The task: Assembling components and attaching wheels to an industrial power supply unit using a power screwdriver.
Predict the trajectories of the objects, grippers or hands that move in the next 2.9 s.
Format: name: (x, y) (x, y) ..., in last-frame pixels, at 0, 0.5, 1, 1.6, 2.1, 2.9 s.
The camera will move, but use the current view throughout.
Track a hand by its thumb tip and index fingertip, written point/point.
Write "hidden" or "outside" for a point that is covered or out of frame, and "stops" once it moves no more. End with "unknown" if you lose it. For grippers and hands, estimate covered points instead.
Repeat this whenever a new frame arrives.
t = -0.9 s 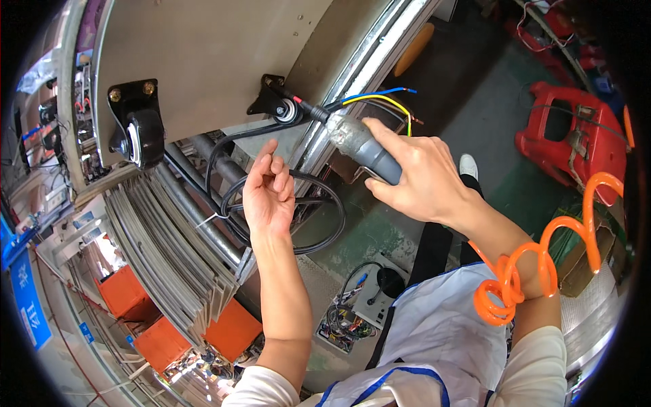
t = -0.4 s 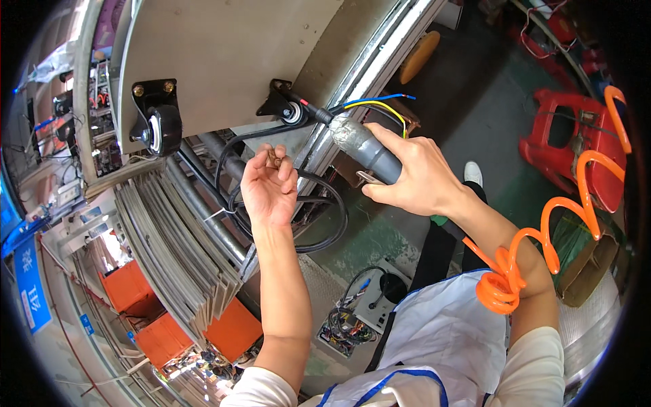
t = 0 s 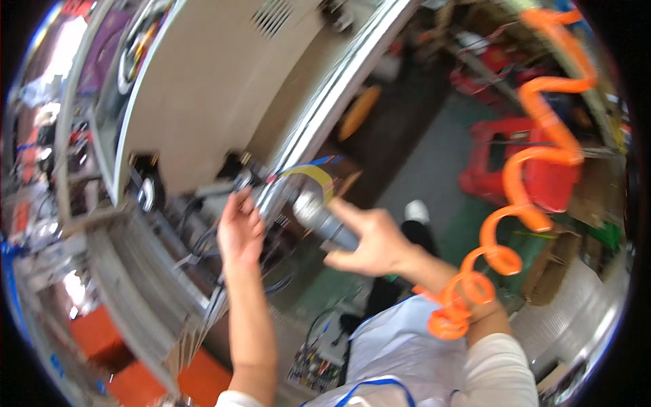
grey pneumatic screwdriver with orange coiled hose: (321, 219) (507, 179) (585, 140) (547, 142) (466, 222) (450, 233)
slim metal wrench: hidden hidden outside (360, 90) (264, 176) (260, 196)
left hand: (231, 194)/(246, 190) (397, 79)/(397, 74) (533, 8)/(521, 6) (379, 89)/(388, 98) (276, 183)/(287, 188) (246, 185)/(256, 198)
right hand: (336, 256)/(334, 201) (500, 231)/(514, 179) (580, 158)/(588, 133) (549, 179)/(546, 133) (465, 267)/(466, 208) (456, 268)/(450, 220)

